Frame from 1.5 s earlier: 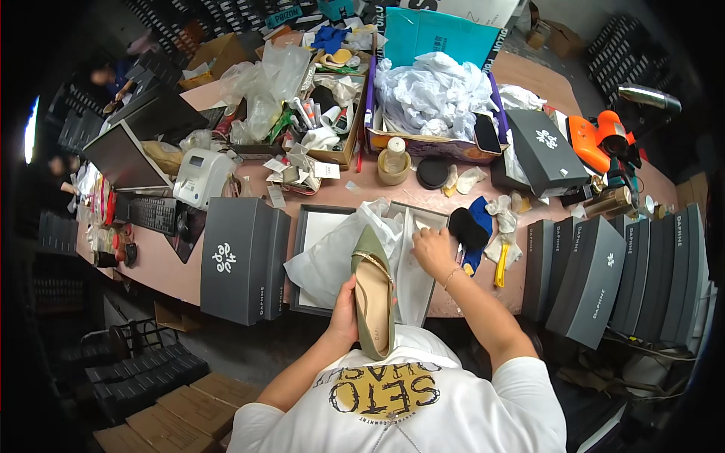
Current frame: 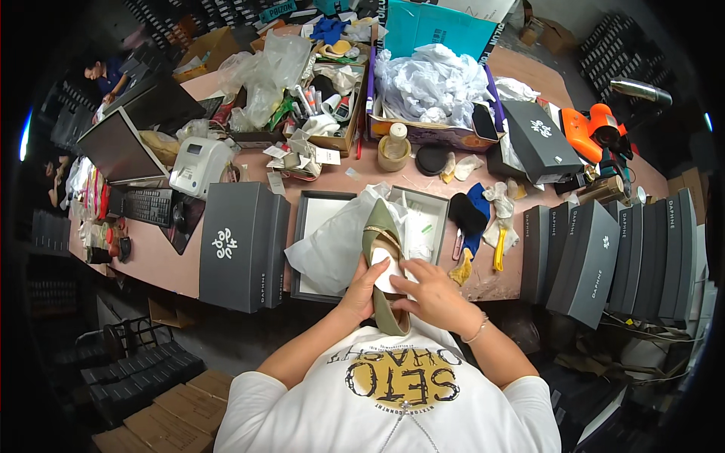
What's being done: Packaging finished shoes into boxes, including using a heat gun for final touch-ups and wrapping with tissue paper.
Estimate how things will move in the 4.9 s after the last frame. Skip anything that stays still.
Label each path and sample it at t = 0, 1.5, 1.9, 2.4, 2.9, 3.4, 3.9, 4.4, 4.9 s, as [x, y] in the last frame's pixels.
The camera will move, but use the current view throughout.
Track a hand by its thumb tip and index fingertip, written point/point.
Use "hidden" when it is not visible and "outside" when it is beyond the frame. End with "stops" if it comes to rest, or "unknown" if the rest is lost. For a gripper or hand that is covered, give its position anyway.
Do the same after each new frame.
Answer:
olive green pointed shoe: [384, 263] [385, 252] [385, 253] [372, 239] [343, 244] [356, 256] [355, 256] [323, 231] [323, 231]
white fabric shoe bag: hidden hidden hidden hidden hidden hidden [401, 242] [398, 254] [327, 236]
white shoe toe insert: [384, 270] [392, 245] hidden hidden hidden hidden hidden hidden hidden
left hand: [384, 258]/[384, 245] [376, 255]/[374, 238] [394, 259]/[384, 240] [368, 247]/[381, 243] [340, 253]/[379, 254] [352, 261]/[382, 266] [347, 269]/[373, 279] [370, 255]/[359, 230] [287, 212]/[302, 205]
right hand: [401, 296]/[397, 277] [385, 259]/[392, 237] [387, 246]/[391, 226] [389, 220]/[390, 181] [377, 286]/[372, 282] [386, 261]/[382, 248] [388, 278]/[407, 251] [404, 264]/[399, 263] [425, 315]/[422, 306]

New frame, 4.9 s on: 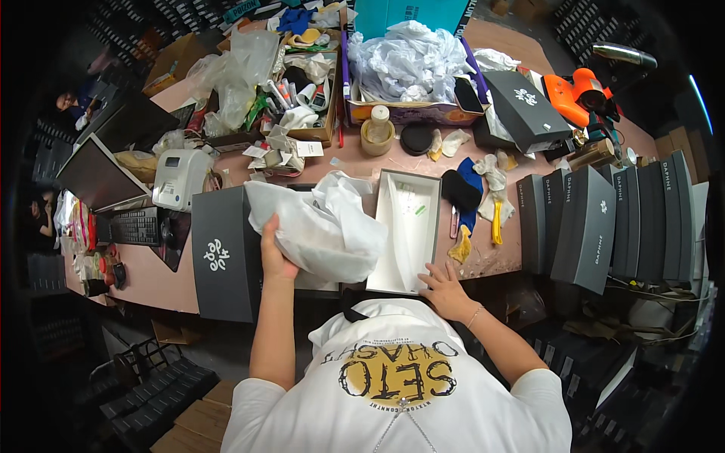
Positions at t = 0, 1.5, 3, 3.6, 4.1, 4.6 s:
olive green pointed shoe: [317, 243] [344, 229] [453, 231] [479, 249] [397, 238] [354, 247]
white fabric shoe bag: [317, 232] [345, 224] [456, 221] [422, 185] [425, 213] [428, 242]
gray shoebox base with white interior: [404, 232] [416, 206] stops
white shoe toe insert: hidden hidden hidden hidden [394, 216] [347, 228]
left hand: [272, 215]/[287, 205] [287, 212]/[318, 193] [387, 192]/[398, 191] [391, 218]/[383, 207] [368, 212]/[409, 212] [317, 234]/[364, 223]
right hand: [429, 297]/[424, 288] [420, 240]/[413, 220] [479, 249]/[478, 223] [504, 266]/[506, 264] [425, 256]/[427, 252] [402, 224]/[407, 224]

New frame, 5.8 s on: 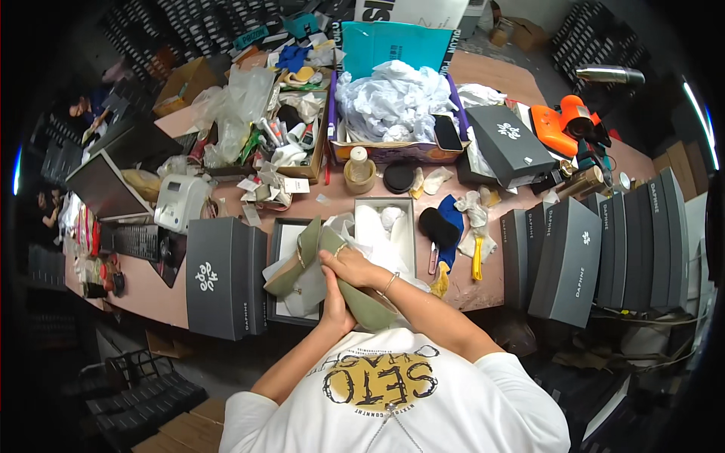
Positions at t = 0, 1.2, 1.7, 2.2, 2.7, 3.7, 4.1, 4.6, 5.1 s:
olive green pointed shoe: [356, 285] [364, 274] [361, 280] [352, 281] [366, 271] [346, 319] [349, 325] [355, 329] [357, 336]
crumpled white paper wad: [391, 217] [389, 218] [390, 215] [377, 225] [361, 265] [357, 315] [361, 321] [365, 327] [370, 334]
left hand: [322, 264]/[355, 258] [338, 265]/[363, 259] [361, 279]/[360, 271] [349, 275]/[340, 263] [368, 292]/[349, 254] [342, 311]/[342, 287] [343, 317]/[341, 292] [349, 321]/[347, 300] [352, 327]/[353, 305]
right hand: [325, 258]/[331, 264] [399, 230]/[396, 226] [378, 245]/[377, 237] [387, 236]/[382, 220] [370, 273]/[367, 250] [386, 284]/[375, 263] [390, 276]/[381, 276] [405, 288]/[396, 280] [414, 293]/[402, 289]

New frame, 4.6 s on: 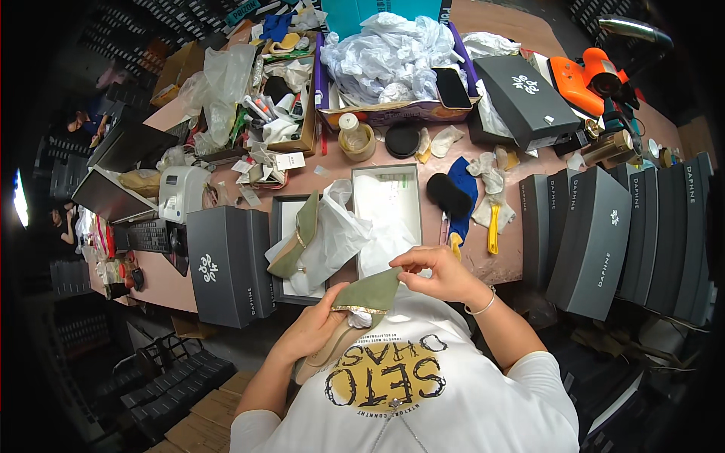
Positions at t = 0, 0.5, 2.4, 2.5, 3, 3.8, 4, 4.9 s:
olive green pointed shoe: [350, 318] [353, 326] [333, 230] [328, 239] [323, 250] [369, 233] [371, 238] [500, 264]
white fabric shoe bag: [386, 247] [386, 247] [386, 247] [386, 247] [386, 247] [386, 247] [386, 247] [398, 262]
crumpled white paper wad: [359, 318] [364, 326] [318, 210] [309, 215] hidden hidden hidden hidden
left hand: [345, 309]/[345, 284] [349, 316]/[351, 290] [324, 222]/[333, 214] [325, 224]/[342, 230] [330, 233]/[357, 221] [313, 218]/[332, 207] [312, 210]/[335, 203] [381, 252]/[381, 248]
right hand: [403, 276]/[393, 265] [412, 282]/[400, 277] [362, 300]/[360, 236] [365, 301]/[355, 265] [363, 302]/[359, 282] [403, 259]/[390, 233] [430, 243]/[395, 238] [526, 330]/[492, 298]

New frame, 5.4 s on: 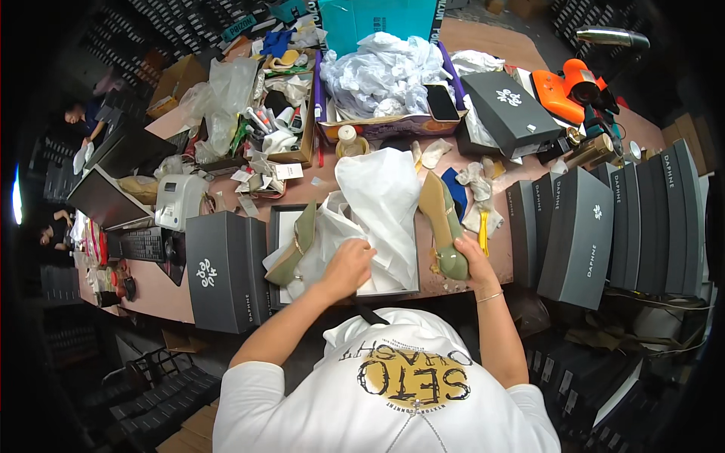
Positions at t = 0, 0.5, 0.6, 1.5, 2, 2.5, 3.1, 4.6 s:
olive green pointed shoe: [443, 225] [468, 232] [473, 235] [420, 265] [398, 246] [377, 229] [447, 263] hidden
white fabric shoe bag: [379, 215] [382, 208] [383, 203] [363, 193] [402, 214] [380, 225] [435, 266] [368, 237]
left hand: [370, 258]/[375, 245] [398, 253]/[407, 238] [390, 258]/[411, 238] [338, 199]/[345, 183] [390, 292]/[412, 282] [346, 254]/[348, 235] [402, 295]/[426, 253] [329, 238]/[325, 221]
right hand: [457, 240]/[444, 234] [505, 249]/[471, 239] [509, 254]/[474, 243] [431, 291]/[421, 274] [381, 245]/[380, 227] [357, 269]/[353, 247] [452, 271]/[441, 260] [385, 268]/[391, 253]

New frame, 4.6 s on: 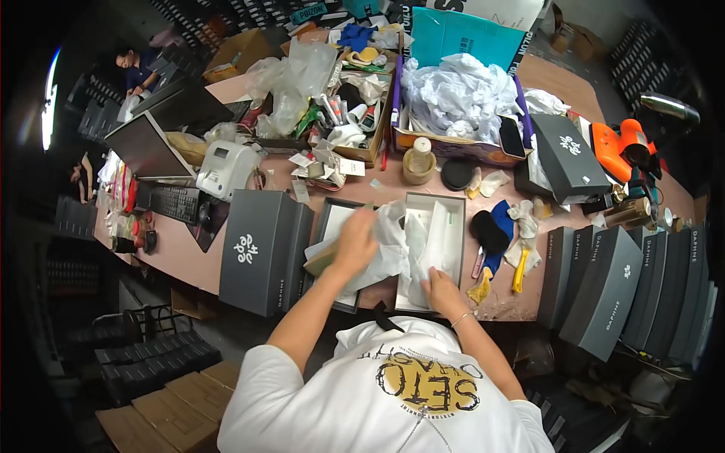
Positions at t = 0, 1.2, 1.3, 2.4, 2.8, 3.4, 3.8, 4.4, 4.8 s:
olive green pointed shoe: [328, 255] [450, 265] [443, 263] [436, 229] [449, 234] [440, 259] hidden hidden hidden
white fabric shoe bag: [383, 246] [335, 208] [340, 211] [433, 242] [453, 253] [448, 271] [435, 245] hidden hidden
white fabric shoe bag: [420, 251] [432, 266] [432, 266] [432, 266] [432, 266] [432, 266] [432, 266] hidden hidden
gray shoebox base with white interior: [431, 250] [431, 250] [431, 250] [431, 250] [431, 250] [431, 250] [431, 250] [432, 256] [444, 260]
gray Daphne shoebox lid: [336, 254] [336, 254] [336, 254] [336, 254] [336, 254] [336, 254] [338, 254] [440, 257] [445, 255]
left hand: [375, 243]/[375, 226] [274, 185]/[278, 179] [284, 196]/[288, 193] [415, 321]/[428, 315] [404, 310]/[399, 269] [413, 242]/[409, 212] [378, 265]/[365, 246] [401, 268]/[392, 253] [411, 264]/[411, 258]
right hand: [421, 283]/[429, 270] [473, 298]/[438, 288] [470, 296]/[432, 289] [422, 262]/[422, 244] [418, 274]/[425, 249] [445, 281]/[444, 254] [425, 252]/[442, 224] [455, 254]/[465, 241] [452, 266]/[472, 242]

